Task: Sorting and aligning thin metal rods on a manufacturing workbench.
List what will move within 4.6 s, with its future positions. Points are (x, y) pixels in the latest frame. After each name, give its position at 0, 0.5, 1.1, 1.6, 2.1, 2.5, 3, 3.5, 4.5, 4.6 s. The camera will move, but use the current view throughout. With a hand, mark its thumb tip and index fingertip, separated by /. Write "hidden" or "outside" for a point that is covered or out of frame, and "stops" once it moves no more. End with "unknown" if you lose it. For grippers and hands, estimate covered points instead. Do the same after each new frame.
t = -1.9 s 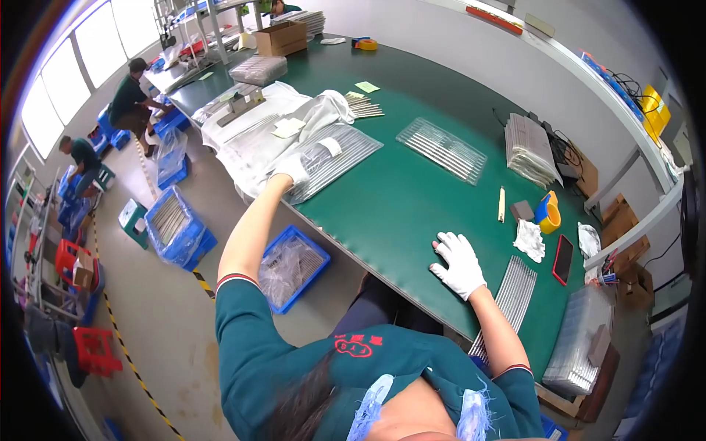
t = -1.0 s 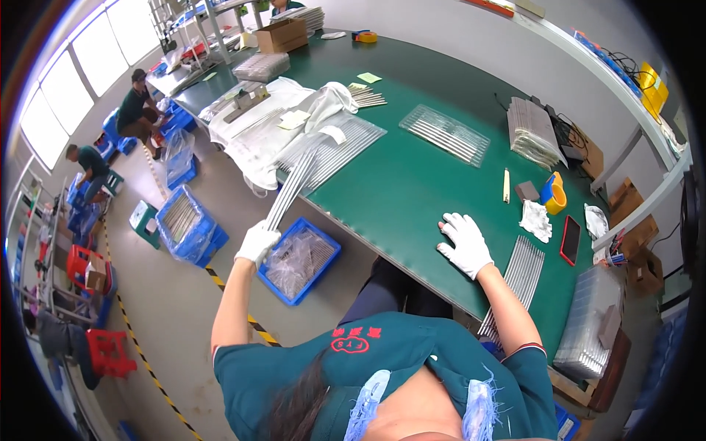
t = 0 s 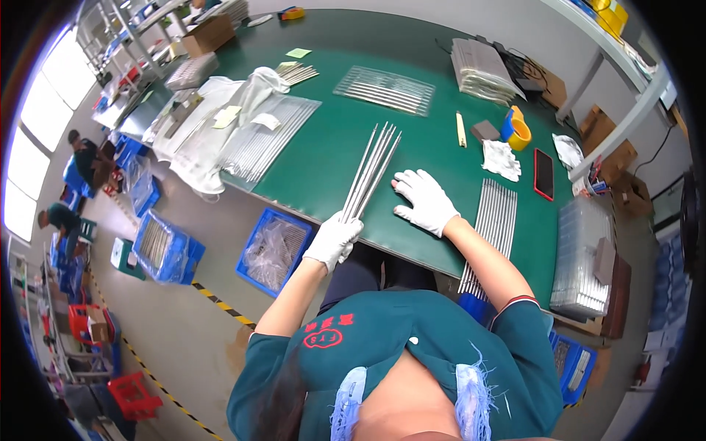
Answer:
bundle of thin metal rods: (365, 182) (374, 188) (371, 204) (375, 205) (376, 200) (376, 200) (379, 200) (381, 205) stops
left hand: (363, 223)/(359, 222) (374, 225)/(370, 213) (358, 240)/(344, 207) (323, 268)/(338, 293) (351, 253)/(369, 278) (302, 218)/(320, 224) (376, 191)/(371, 182) (374, 276)/(375, 223) (297, 237)/(318, 247) (293, 238)/(318, 254)
right hand: (395, 209)/(395, 181) (382, 223)/(376, 186) (353, 209)/(354, 201) (357, 212)/(350, 190) (370, 225)/(362, 195) (403, 232)/(404, 198) (409, 230)/(402, 204) (388, 140)/(383, 134) (360, 214)/(348, 182) (357, 214)/(345, 183)

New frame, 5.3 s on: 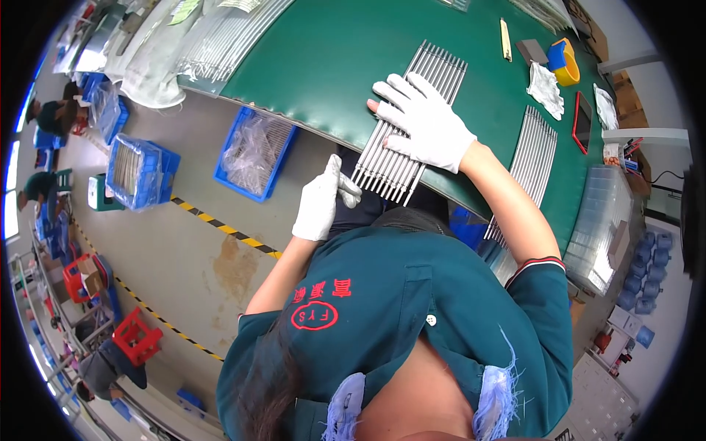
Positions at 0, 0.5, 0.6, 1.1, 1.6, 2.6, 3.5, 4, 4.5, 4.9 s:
bundle of thin metal rods: (410, 121) (390, 114) (394, 114) (398, 117) (387, 112) (376, 105) stops
small bunch of thin metal rods: hidden hidden hidden hidden hidden (418, 123) (415, 119) (417, 122) (423, 124) (432, 127)
left hand: (329, 155)/(352, 192) (343, 166)/(367, 194) (343, 168)/(368, 197) (319, 158)/(349, 188) (304, 158)/(341, 182) (344, 167)/(382, 190) (343, 162)/(371, 185) (346, 166)/(378, 185) (356, 167)/(385, 187) (393, 165)/(411, 189)
right hand: (384, 139)/(372, 100) (347, 119)/(335, 83) (356, 124)/(345, 87) (362, 127)/(350, 91) (336, 113)/(326, 76) unknown

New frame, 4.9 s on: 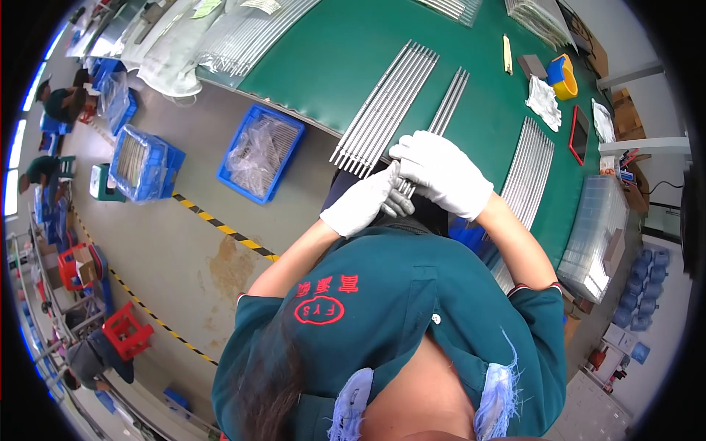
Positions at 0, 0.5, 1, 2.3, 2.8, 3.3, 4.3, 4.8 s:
bundle of thin metal rods: (385, 108) (385, 108) (385, 108) (386, 110) (396, 117) (391, 114) (391, 110) (386, 107)
small bunch of thin metal rods: (435, 130) (538, 85) (447, 151) stops
left hand: (396, 166)/(413, 191) (387, 178)/(401, 198) (425, 194)/(431, 196) (370, 190)/(378, 178) (373, 192)/(379, 185) (375, 192)/(380, 185) (380, 184)/(385, 183) (379, 194)/(388, 202)
right hand: (415, 185)/(402, 168) (607, 89)/(600, 73) (482, 77)/(473, 78) (358, 129)/(353, 84) unknown

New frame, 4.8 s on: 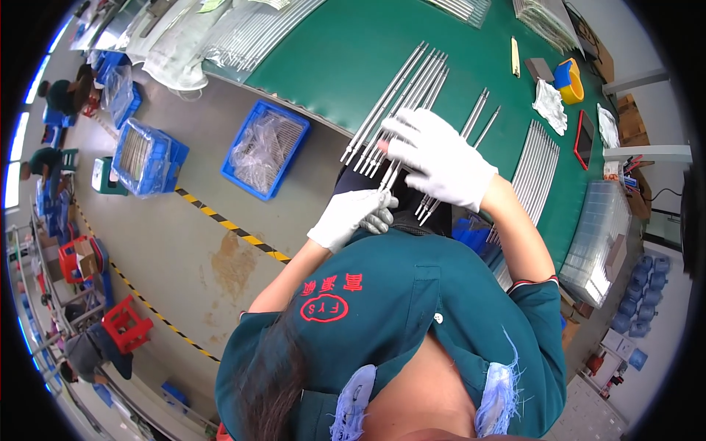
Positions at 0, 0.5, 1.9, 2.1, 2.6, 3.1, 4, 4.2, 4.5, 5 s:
small bunch of thin metal rods: (459, 154) (459, 154) (459, 154) (459, 154) (459, 154) (459, 154) (459, 154) (455, 159) (451, 148) (444, 147)
few thin metal rods: (415, 132) (528, 93) (448, 146) (448, 146) hidden hidden hidden hidden hidden hidden
pair of thin metal rods: hidden hidden hidden hidden (411, 112) (432, 142) (428, 119) (434, 130) hidden hidden
left hand: (385, 194)/(393, 203) (376, 186)/(386, 190) (367, 180)/(372, 173) (366, 180)/(372, 174) (380, 168)/(386, 188) (399, 165)/(411, 191) (400, 162)/(409, 167) (414, 173)/(412, 168) (425, 183)/(415, 187) (396, 222)/(411, 212)
right hand: (411, 174)/(383, 141) (584, 69)/(568, 53) (376, 139)/(375, 89) (377, 140)/(376, 91) (393, 146)/(388, 98) (455, 106)/(449, 93) (454, 109)/(463, 76) (434, 157)/(434, 128) (427, 147)/(433, 135) (421, 137)/(427, 129)

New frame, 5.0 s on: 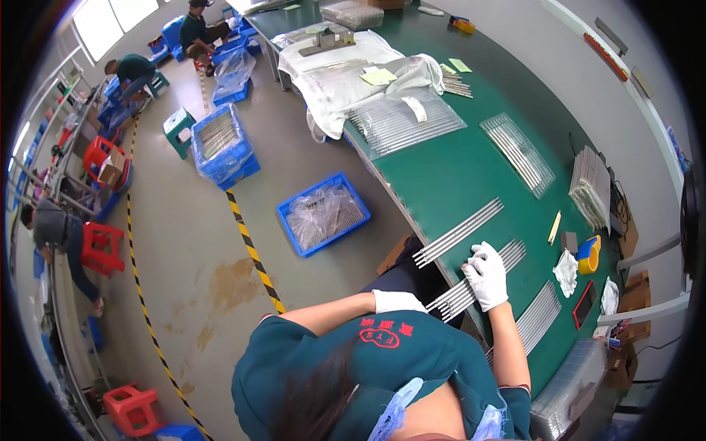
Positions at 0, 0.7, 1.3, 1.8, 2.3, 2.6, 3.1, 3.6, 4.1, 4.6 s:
left hand: (415, 324)/(429, 322) (447, 323)/(451, 328) (434, 310)/(441, 311) (455, 296)/(441, 317) (450, 328)/(444, 334) (459, 328)/(452, 335) unknown

